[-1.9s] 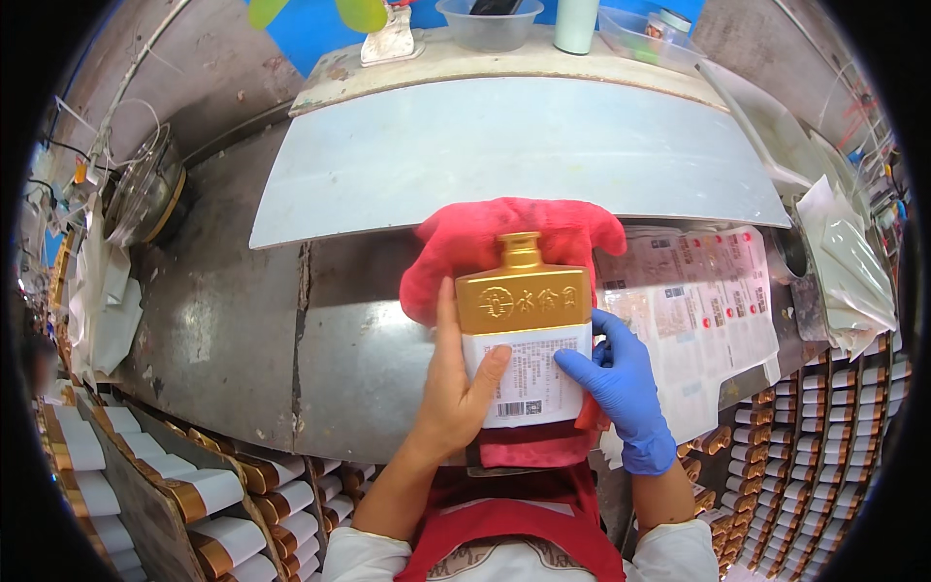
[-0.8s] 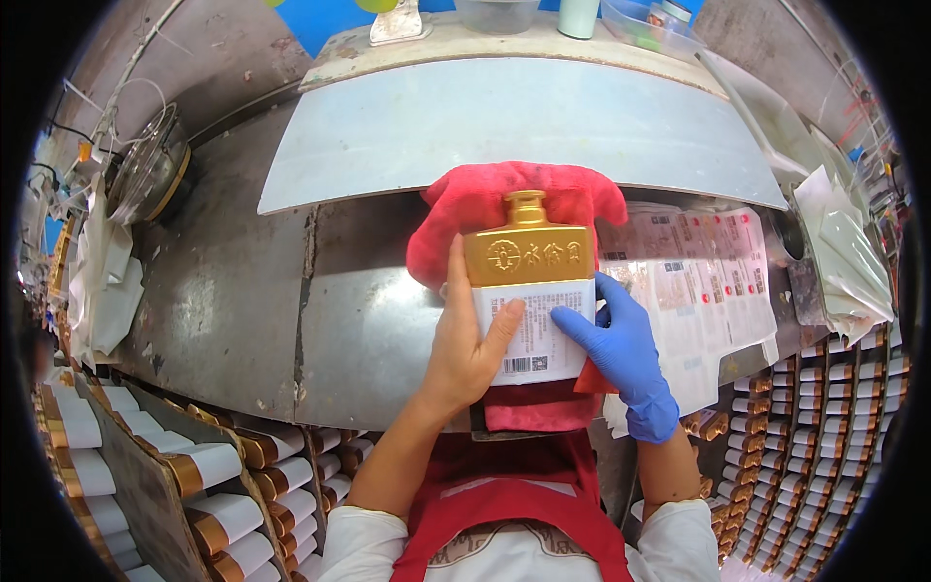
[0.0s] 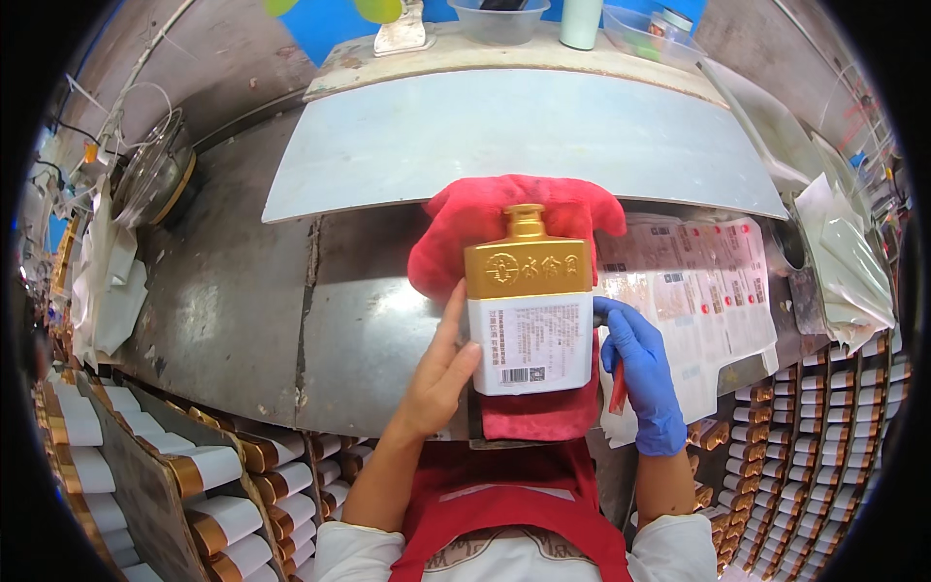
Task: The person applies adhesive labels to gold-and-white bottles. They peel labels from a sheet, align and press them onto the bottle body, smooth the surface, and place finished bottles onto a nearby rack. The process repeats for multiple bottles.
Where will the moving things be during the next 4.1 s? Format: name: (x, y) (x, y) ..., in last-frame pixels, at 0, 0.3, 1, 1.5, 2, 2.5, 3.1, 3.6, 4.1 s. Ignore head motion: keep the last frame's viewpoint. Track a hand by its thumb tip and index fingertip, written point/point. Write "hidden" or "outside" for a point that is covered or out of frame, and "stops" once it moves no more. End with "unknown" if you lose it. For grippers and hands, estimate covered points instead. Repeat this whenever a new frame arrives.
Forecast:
red plastic scraper: (618, 387) (587, 397) (589, 386) (594, 384) (591, 378) (650, 346) (621, 331) (541, 423) (521, 424)
left hand: (478, 348)/(459, 283) (511, 367)/(467, 284) (500, 321)/(460, 266) (500, 318)/(461, 264) (498, 314)/(462, 260) (495, 326)/(461, 261) (505, 333)/(464, 265) (492, 331)/(471, 267) (472, 341)/(473, 291)
right hand: (607, 316)/(591, 301) (558, 340)/(589, 284) (562, 321)/(583, 284) (566, 316)/(582, 283) (568, 304)/(578, 277) (676, 322)/(663, 304) (625, 323)/(647, 290) (560, 435)/(538, 436) (547, 439)/(525, 432)

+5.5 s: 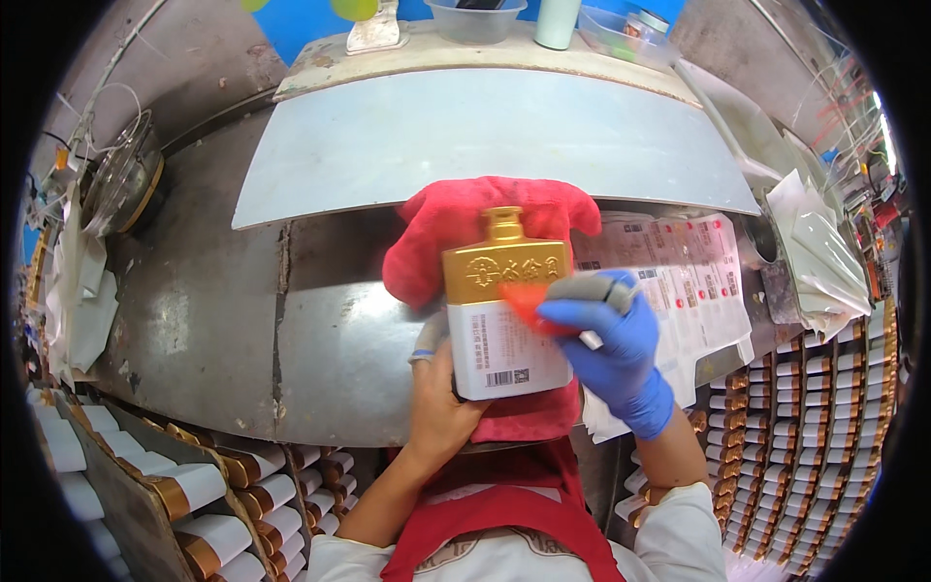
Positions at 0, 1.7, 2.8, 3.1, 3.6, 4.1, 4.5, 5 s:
red plastic scraper: (535, 307) (734, 337) (730, 300) (756, 313) (661, 476) (634, 435) (612, 403) (586, 367)
clear label with red logo: hidden hidden hidden hidden (598, 419) (550, 442) (511, 373) (511, 359)
left hand: (500, 384)/(473, 333) (486, 384)/(505, 347) (498, 385)/(506, 347) (510, 389)/(514, 349) (579, 449)/(578, 390) (514, 455)/(511, 442) (492, 366)/(481, 338) (475, 331)/(422, 274)
right hand: (551, 345)/(546, 331) (733, 304)/(741, 302) (726, 274)/(735, 272) (751, 282)/(755, 281) (639, 434)/(633, 411) (568, 441)/(572, 414) (546, 359)/(557, 350) (544, 347)/(556, 339)

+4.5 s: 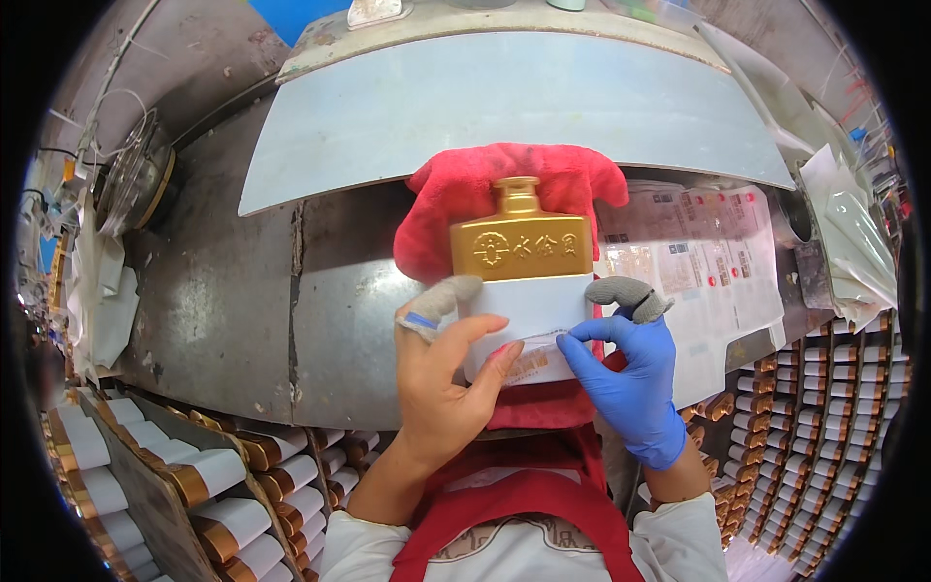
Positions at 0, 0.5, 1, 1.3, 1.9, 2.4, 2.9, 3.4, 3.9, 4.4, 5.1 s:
red plastic scraper: (635, 394) (609, 352) (613, 343) (616, 385) (590, 393) (585, 392) (585, 392) (602, 383) (628, 377) (589, 394) (594, 384)
clear label with red logo: (527, 358) (528, 342) (529, 337) stops
left hand: (507, 349)/(493, 321) (487, 312)/(430, 251) (507, 319)/(445, 243) (501, 321)/(443, 242) (502, 327)/(444, 246) (516, 307)/(447, 231) (519, 330)/(446, 236) (454, 304)/(431, 242) (464, 297)/(439, 240) (498, 306)/(452, 235) (500, 301)/(444, 231)
right hand: (566, 342)/(577, 332) (564, 328)/(577, 320) (571, 323)/(585, 310) (590, 331)/(614, 278) (564, 337)/(587, 283) (552, 333)/(586, 266) (546, 344)/(587, 266) (576, 327)/(592, 266) (614, 308)/(612, 275) (554, 334)/(589, 268) (559, 321)/(587, 263)

